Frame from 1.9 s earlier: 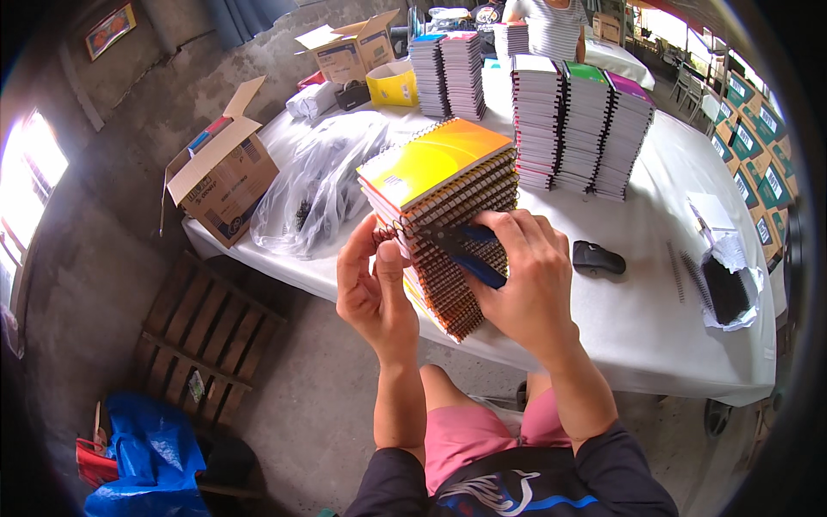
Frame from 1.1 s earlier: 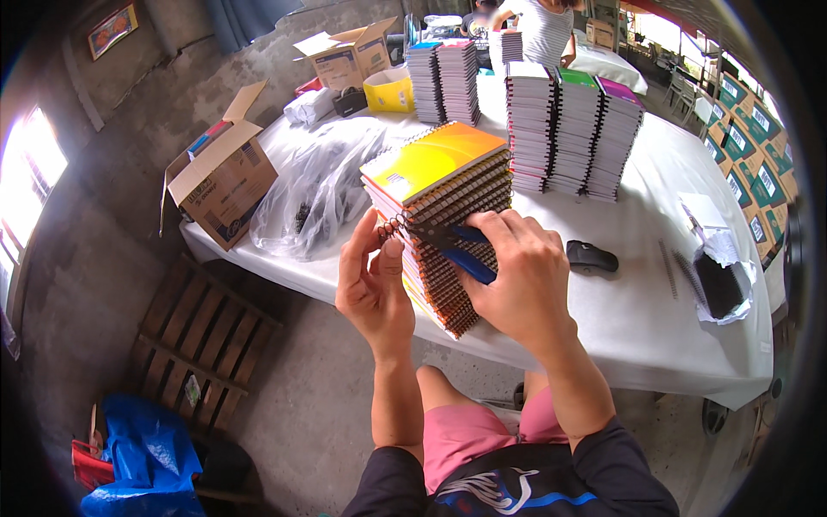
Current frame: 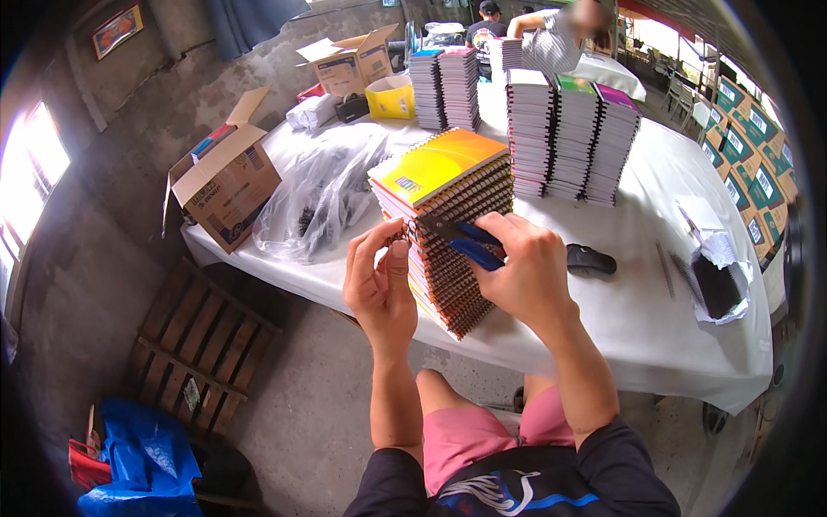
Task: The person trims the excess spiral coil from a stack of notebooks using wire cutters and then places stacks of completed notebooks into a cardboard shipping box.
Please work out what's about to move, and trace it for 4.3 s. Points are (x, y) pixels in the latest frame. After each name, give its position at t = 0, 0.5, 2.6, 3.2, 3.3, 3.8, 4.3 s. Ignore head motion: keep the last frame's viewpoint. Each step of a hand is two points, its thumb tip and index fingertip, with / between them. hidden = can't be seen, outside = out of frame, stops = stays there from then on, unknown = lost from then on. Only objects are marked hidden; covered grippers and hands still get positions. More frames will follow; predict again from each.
blue-handled wire cutters: (468, 240) (557, 281) (461, 264) (464, 269) (459, 268) (468, 277) (461, 275)
left hand: (398, 242)/(389, 218) (282, 187)/(267, 178) (396, 187)/(418, 175) stops
right hand: (467, 259)/(476, 226) (550, 294)/(559, 265) (454, 278)/(450, 238) (456, 280)/(462, 238) (453, 279)/(459, 240) (462, 290)/(470, 247) (455, 283)/(460, 248)

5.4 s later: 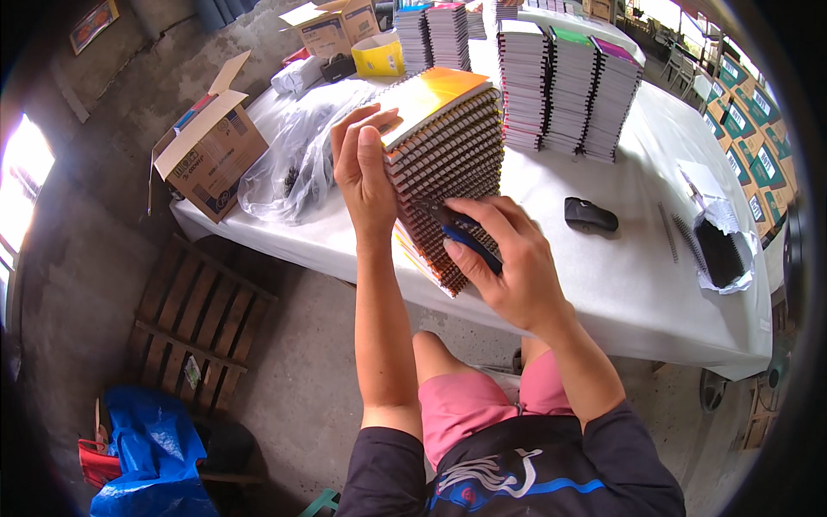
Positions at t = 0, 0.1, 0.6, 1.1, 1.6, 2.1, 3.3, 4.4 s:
blue-handled wire cutters: (463, 231) (462, 238) (455, 242) (451, 240) (461, 249) (451, 260) (450, 259) (455, 273)
right hand: (451, 247)/(457, 204) (454, 251)/(462, 208) (457, 237)/(448, 223) (445, 251)/(448, 213) (451, 259)/(457, 222) (458, 240)/(442, 252) (444, 267)/(449, 242) (446, 282)/(455, 245)

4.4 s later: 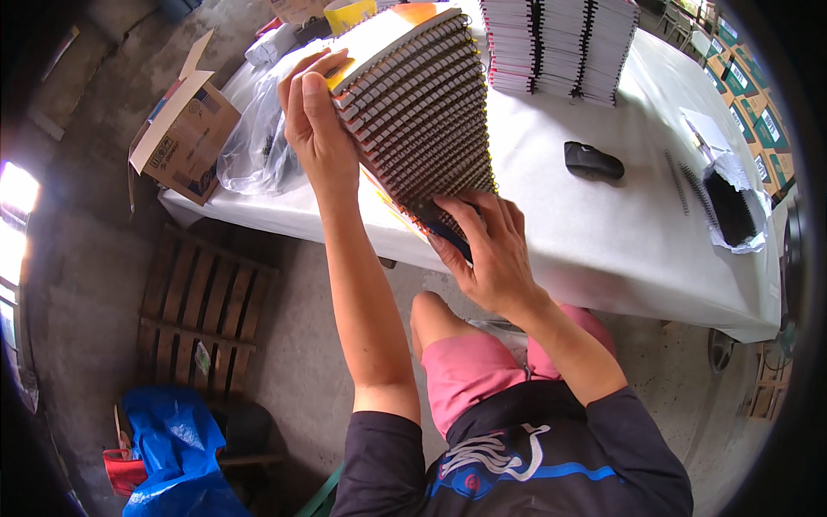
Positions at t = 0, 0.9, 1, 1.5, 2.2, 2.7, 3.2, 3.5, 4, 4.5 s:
blue-handled wire cutters: (445, 230) (433, 245) (441, 233) (443, 227) (455, 232) (449, 233) (435, 233) (445, 238) stops
right hand: (435, 241)/(442, 199) (432, 235)/(425, 230) (431, 239)/(433, 215) (435, 240)/(436, 201) (444, 239)/(452, 203) (440, 244)/(447, 208) (441, 237)/(438, 222) (437, 248)/(442, 214) (432, 249)/(437, 222) (444, 250)/(449, 218)

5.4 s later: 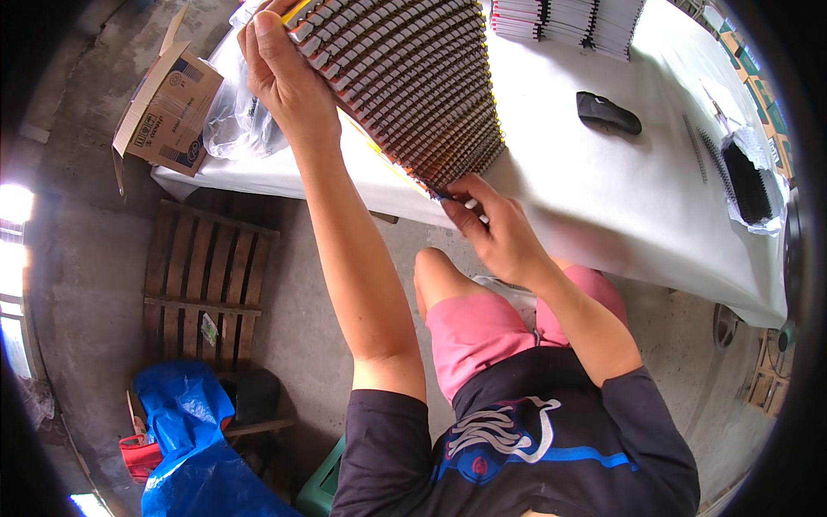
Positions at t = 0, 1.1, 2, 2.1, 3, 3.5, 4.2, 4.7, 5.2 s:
blue-handled wire cutters: (452, 200) (470, 207) (467, 213) (468, 211) (467, 228) (473, 215) stops
right hand: (442, 212)/(445, 196) (464, 216)/(472, 183) (460, 221)/(465, 192) (454, 221)/(461, 194) (463, 212)/(460, 213) (465, 226)/(469, 195) (467, 230)/(469, 199) (465, 220)/(465, 210) (463, 230)/(464, 205)

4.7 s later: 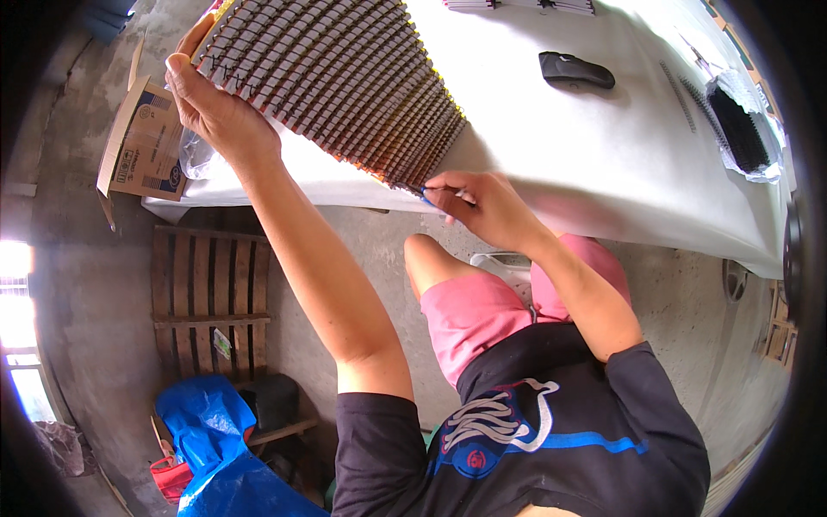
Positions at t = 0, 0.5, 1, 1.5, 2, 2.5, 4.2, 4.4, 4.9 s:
blue-handled wire cutters: (433, 199) (437, 201) (453, 200) (444, 201) (450, 200) (451, 204) (456, 220) (464, 208) (611, 139)
right hand: (432, 205)/(432, 194) (432, 215)/(430, 189) (451, 214)/(449, 183) (437, 211)/(432, 192) (450, 214)/(446, 185) (446, 215)/(450, 200) (446, 212)/(444, 209) (470, 215)/(472, 193) (603, 150)/(616, 125)

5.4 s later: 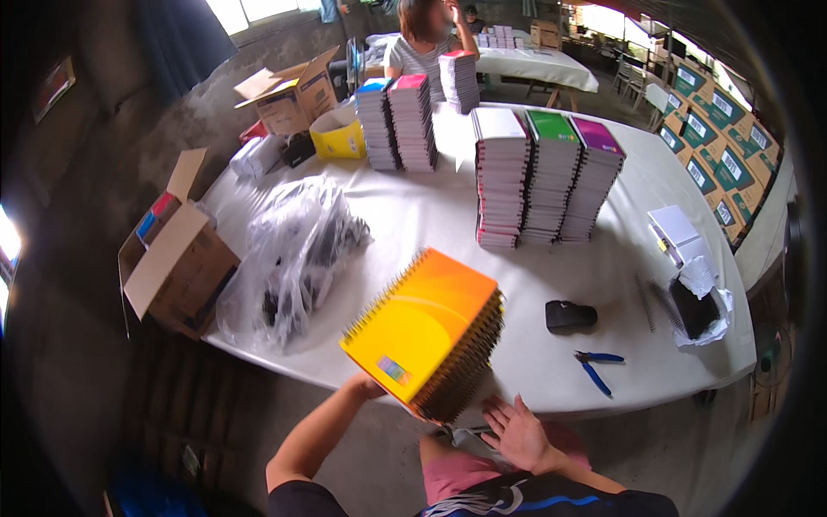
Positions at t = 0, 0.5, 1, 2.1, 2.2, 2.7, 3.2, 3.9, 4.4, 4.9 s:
stack of yellow-orange spiral notebooks: (424, 335) (441, 352) (419, 311) (376, 269) (375, 269) (448, 202) (446, 193) (437, 196) (431, 186) (443, 183)
red-covered spiral notebook: (498, 124) (498, 124) (498, 124) (484, 129) (491, 108) (500, 129) (499, 139) stops
left hand: (401, 356)/(420, 347) (415, 375)/(435, 355) (390, 337)/(419, 332) (364, 298)/(384, 291) (369, 296)/(386, 290) (416, 230)/(438, 226) (408, 231)/(433, 231) (417, 229)/(432, 230) (413, 224)/(432, 224) (417, 213)/(433, 215)
right hand: (519, 398)/(490, 400) (483, 381)/(463, 377) (461, 345)/(453, 331) (464, 155)/(455, 132) (468, 136)/(472, 107) (501, 131)/(526, 133) (505, 167)/(520, 151) (443, 288)/(467, 271) (445, 279)/(471, 255) (455, 285)/(474, 257)

